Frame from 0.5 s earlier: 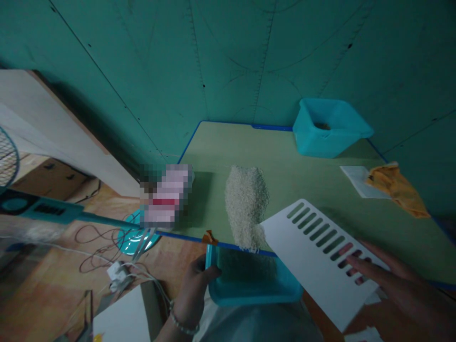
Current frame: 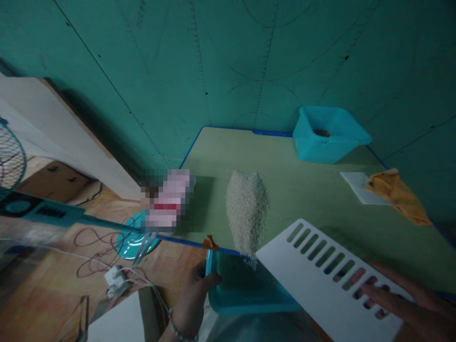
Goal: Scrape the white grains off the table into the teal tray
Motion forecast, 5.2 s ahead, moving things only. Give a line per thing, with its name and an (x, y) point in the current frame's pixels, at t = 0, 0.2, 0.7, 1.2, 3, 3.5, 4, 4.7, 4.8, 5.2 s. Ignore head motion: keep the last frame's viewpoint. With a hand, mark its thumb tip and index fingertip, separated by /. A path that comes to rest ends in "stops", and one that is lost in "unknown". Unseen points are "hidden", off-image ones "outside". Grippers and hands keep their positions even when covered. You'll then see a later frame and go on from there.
white slotted plastic scraper: (334, 265) (338, 264) (303, 177) (291, 187) (273, 231) (268, 229) (272, 234) (276, 245) (277, 247) (285, 240)
pile of white grains: (247, 209) (247, 210) (247, 210) (247, 210) (244, 200) stops
left hand: (219, 278)/(223, 270) (219, 279)/(222, 269) (217, 283)/(220, 275) (217, 283)/(218, 278) (215, 284)/(220, 275) stops

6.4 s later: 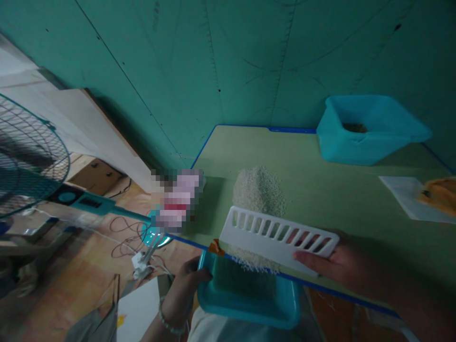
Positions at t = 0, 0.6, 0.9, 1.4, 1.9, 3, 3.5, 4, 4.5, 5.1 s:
white slotted plastic scraper: (277, 239) (277, 244) (288, 219) (279, 221) (274, 232) (290, 208) (285, 217) (275, 229) stops
pile of white grains: (257, 198) (256, 196) (254, 186) (253, 187) (254, 189) (251, 215) (250, 199) (254, 188) stops
right hand: (294, 253)/(277, 244) (296, 254)/(283, 246) (301, 230)/(293, 224) (293, 232)/(287, 227) (289, 238)/(283, 236) (298, 219)/(294, 217) (296, 226)/(291, 223) (291, 235)/(287, 234) stops

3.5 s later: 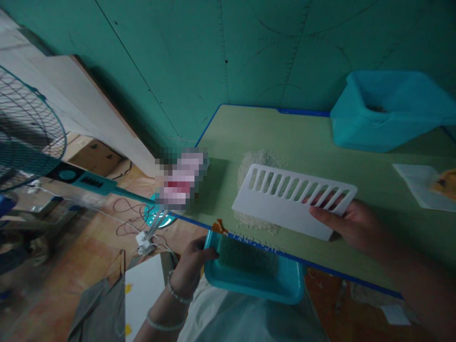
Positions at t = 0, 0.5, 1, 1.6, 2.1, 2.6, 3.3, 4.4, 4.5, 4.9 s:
white slotted plastic scraper: (292, 199) (281, 210) (280, 213) (283, 213) (284, 207) (282, 209) (277, 218) (278, 218) (278, 219) (276, 224)
pile of white grains: (256, 181) (261, 169) (262, 169) (261, 169) (259, 168) (260, 167) (261, 171) (262, 173) stops
right hand: (305, 208)/(298, 205) (298, 216)/(293, 216) (296, 218)/(290, 217) (300, 218)/(293, 218) (299, 215)/(294, 214) (297, 216)/(292, 215) (293, 221)/(285, 221) (295, 221)/(289, 223) (295, 221)/(289, 224) (292, 226)/(283, 226)

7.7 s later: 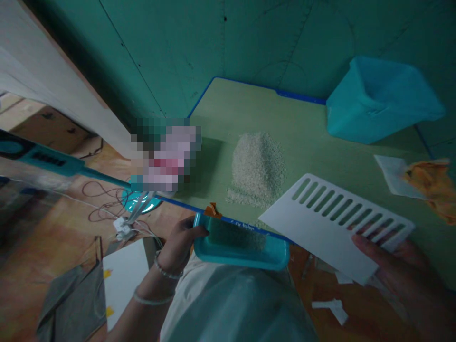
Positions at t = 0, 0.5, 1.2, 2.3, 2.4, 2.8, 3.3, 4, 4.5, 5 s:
white slotted plastic scraper: (335, 224) (315, 215) (286, 201) (298, 205) (308, 192) (288, 157) (236, 159) (272, 166) (336, 155) (365, 179)
pile of white grains: (256, 168) (256, 168) (251, 155) (251, 160) (265, 175) stops
left hand: (208, 232)/(211, 224) (206, 234)/(210, 225) (204, 234)/(208, 225) (200, 236)/(204, 228) (201, 237)/(204, 229) (201, 237)/(206, 230) (202, 237)/(207, 228) (202, 237)/(206, 230) (203, 239)/(208, 231) (208, 237)/(212, 229)

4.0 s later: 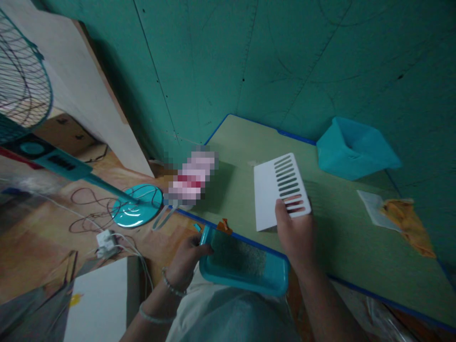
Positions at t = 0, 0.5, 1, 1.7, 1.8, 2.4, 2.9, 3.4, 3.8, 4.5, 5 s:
white slotted plastic scraper: (281, 191) (330, 188) (353, 210) (314, 211) (317, 213) (338, 239) (312, 245) (339, 228) (311, 223) (294, 228) (306, 216)
shallow teal plastic tray: (243, 262) (245, 264) (248, 264) (251, 265) (252, 266) (252, 266) (253, 265) (254, 267) (250, 266) (254, 268) (255, 267)
pile of white grains: (272, 198) (272, 198) (272, 198) (268, 201) (268, 201) (270, 200) (264, 201) (263, 200) (264, 196) (265, 189) (264, 191)
left hand: (213, 251)/(217, 244) (215, 253)/(219, 245) (219, 251)/(222, 244) (220, 253)/(222, 246) (220, 253)/(222, 246) (221, 251)/(225, 245) (223, 251)/(228, 244) (223, 251)/(227, 242) (219, 255)/(222, 246) (224, 254)/(228, 245) (224, 254)/(227, 244)
right hand: (280, 201)/(280, 202) (332, 201)/(337, 204) (357, 217)/(363, 212) (312, 223)/(311, 225) (313, 225)/(312, 226) (335, 250)/(335, 256) (304, 261)/(307, 257) (354, 244)/(354, 233) (335, 230)/(329, 227) (320, 233)/(310, 231) (328, 226)/(323, 222)

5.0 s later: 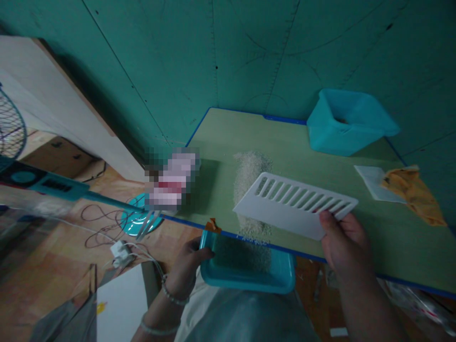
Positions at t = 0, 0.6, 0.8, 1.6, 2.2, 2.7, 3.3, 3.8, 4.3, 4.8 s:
white slotted plastic scraper: (294, 204) (284, 212) (280, 217) (289, 200) (283, 212) (279, 229) (285, 207) (276, 231) (289, 208) (279, 216)
right hand: (316, 211)/(313, 208) (308, 215)/(304, 214) (306, 218)/(301, 215) (311, 207)/(310, 202) (304, 219)/(303, 217) (303, 235)/(300, 232) (306, 211)/(306, 212) (301, 235)/(295, 229) (311, 217)/(306, 214) (303, 220)/(299, 221)

